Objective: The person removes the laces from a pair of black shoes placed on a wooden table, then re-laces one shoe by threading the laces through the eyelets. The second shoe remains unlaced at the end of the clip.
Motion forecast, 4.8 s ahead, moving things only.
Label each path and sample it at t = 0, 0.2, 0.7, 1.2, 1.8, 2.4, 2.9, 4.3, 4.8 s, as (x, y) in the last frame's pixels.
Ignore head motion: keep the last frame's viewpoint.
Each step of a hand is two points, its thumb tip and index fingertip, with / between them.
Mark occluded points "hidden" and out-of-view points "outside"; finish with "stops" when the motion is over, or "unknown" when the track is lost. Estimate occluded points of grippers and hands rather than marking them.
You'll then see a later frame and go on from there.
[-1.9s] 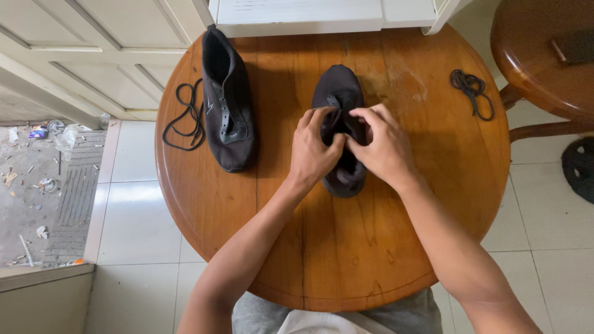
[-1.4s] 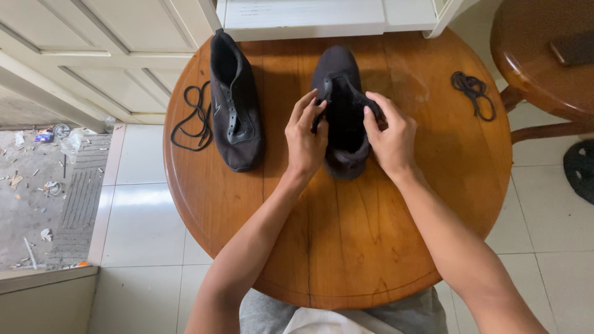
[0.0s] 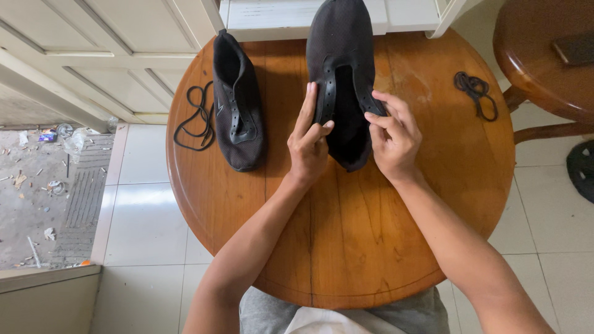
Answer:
black shoe: (343, 83) (346, 84) (352, 84) (349, 112) (345, 109) (335, 101) (334, 101) (336, 117) (344, 112)
left hand: (329, 118)/(320, 132) (334, 121)/(323, 132) (342, 129)/(345, 117) (354, 158)/(351, 130) (321, 144)/(325, 121) (328, 98)/(321, 79) (306, 96)/(309, 97) (321, 103)/(314, 97) (328, 101)/(327, 77)
right hand: (372, 114)/(370, 115) (378, 114)/(376, 116) (388, 114)/(388, 113) (371, 111)/(374, 107) (368, 125)/(374, 89) (356, 145)/(371, 99) (360, 141)/(378, 97) (352, 148)/(359, 135) (367, 101)/(367, 88)

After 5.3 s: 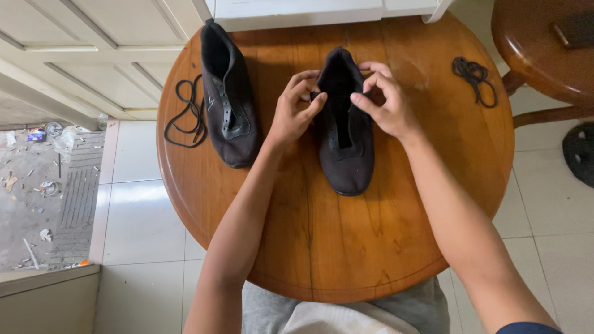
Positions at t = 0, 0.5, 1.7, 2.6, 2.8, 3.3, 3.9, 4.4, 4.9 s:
black shoe: (343, 122) (345, 123) (346, 123) (381, 98) (383, 96) (382, 78) (408, 77) (421, 61) (440, 65)
black shoelace: (474, 78) (474, 78) (474, 78) (474, 78) (474, 78) (476, 75) (331, 120) (326, 125) (325, 126)
left hand: (324, 97)/(318, 96) (319, 97)/(315, 100) (346, 154)/(316, 82) (341, 136)/(322, 107) (345, 136)/(324, 111) (353, 130)/(327, 110) (316, 103)/(307, 109) (312, 113)/(312, 111) (298, 111)/(303, 104)
right hand: (354, 98)/(368, 94) (362, 94)/(375, 95) (356, 116)/(371, 97) (445, 68)/(456, 56) (461, 78)/(476, 57) (452, 85)/(457, 77) (327, 135)/(327, 112) (397, 129)/(391, 100) (390, 100)/(394, 94)

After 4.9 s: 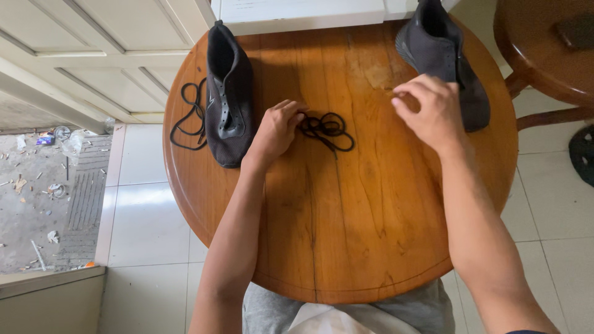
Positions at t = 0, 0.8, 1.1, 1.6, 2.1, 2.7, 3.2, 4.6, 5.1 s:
black shoelace: (327, 129) (322, 133) (330, 130) (334, 111) (349, 102) (346, 104) (348, 103) (349, 121) (305, 86)
left hand: (300, 114)/(305, 107) (314, 120)/(311, 117) (317, 127)/(331, 116) (302, 108)/(304, 109) (286, 89)/(290, 90) (334, 112)/(338, 112) (340, 119)/(341, 118) (294, 94)/(292, 88) (181, 83)/(179, 83)
right hand: (393, 102)/(397, 96) (346, 139)/(347, 135) (356, 129)/(360, 125) (390, 101)/(395, 99) (402, 82)/(404, 80) (358, 109)/(358, 104) (354, 114)/(352, 109) (348, 129)/(347, 122) (424, 83)/(420, 80)

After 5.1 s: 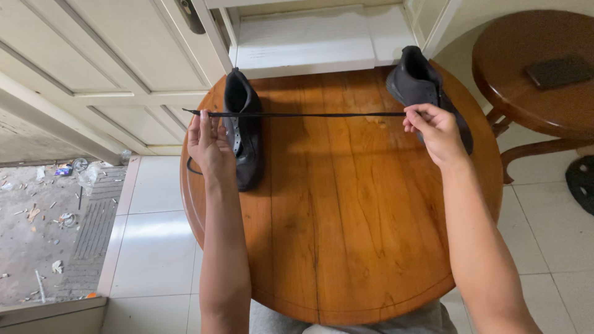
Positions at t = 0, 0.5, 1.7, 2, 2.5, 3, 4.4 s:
black shoelace: (306, 115) (315, 115) (354, 170) (350, 172) (343, 169) stops
left hand: (203, 115)/(201, 114) (215, 115)/(215, 114) (326, 150)/(317, 135) (334, 151)/(319, 134) (335, 153)/(334, 146) (341, 150)/(331, 140) (339, 151)/(336, 150)
right hand: (410, 116)/(406, 114) (428, 106)/(427, 106) (387, 117)/(355, 126) (359, 134)/(350, 129) (336, 152)/(340, 142) (345, 147)/(342, 142) (343, 145)/(341, 143)

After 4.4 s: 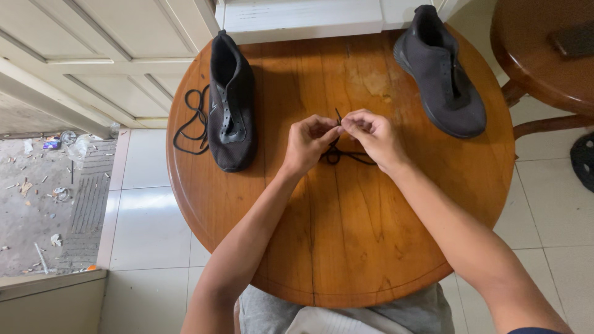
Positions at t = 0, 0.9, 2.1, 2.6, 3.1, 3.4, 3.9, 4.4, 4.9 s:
black shoe: (441, 74) (441, 74) (441, 74) (441, 74) (441, 74) (441, 74) (452, 81) (373, 110) (349, 110)
black shoelace: (341, 152) (358, 119) (331, 126) (346, 141) (363, 204) (368, 210) (384, 212) (374, 211) (371, 212)
left hand: (339, 129)/(336, 128) (230, 103)/(227, 99) (338, 147)/(333, 144) (339, 138)/(338, 129) (355, 209)/(349, 203) (361, 209)/(353, 200) (364, 174)/(359, 160) (353, 157)/(349, 146) (341, 181)/(335, 170)
right hand: (344, 123)/(342, 121) (508, 84)/(501, 84) (378, 136)/(382, 134) (376, 162)/(375, 163) (370, 203)/(362, 195) (374, 198)/(367, 190) (443, 109)/(483, 70) (369, 142)/(389, 106) (367, 154)/(376, 149)

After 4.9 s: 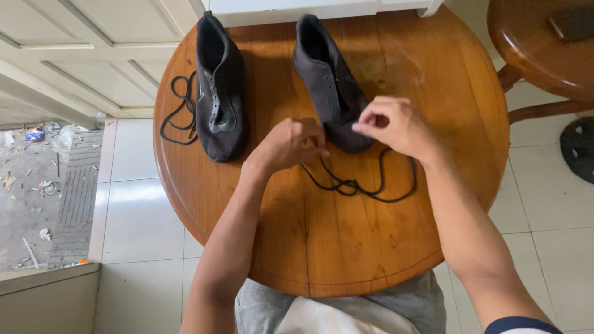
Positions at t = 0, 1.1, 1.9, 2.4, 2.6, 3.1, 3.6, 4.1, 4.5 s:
black shoelace: (355, 186) (338, 186) (331, 187) (350, 192) stops
left hand: (327, 156)/(320, 145) (315, 183)/(313, 179) (304, 187)/(303, 181) (335, 128)/(325, 114) (341, 130)/(333, 114) (334, 123)/(328, 112) (338, 126)/(333, 115) (336, 125)/(335, 116) (332, 120)/(336, 114)
right hand: (353, 129)/(361, 124) (364, 194)/(364, 190) (362, 181)/(364, 178) (378, 94)/(375, 88) (359, 105)/(360, 103) (364, 100)/(363, 96) (415, 72)/(413, 68) (374, 103)/(375, 95) (359, 120)/(362, 115)

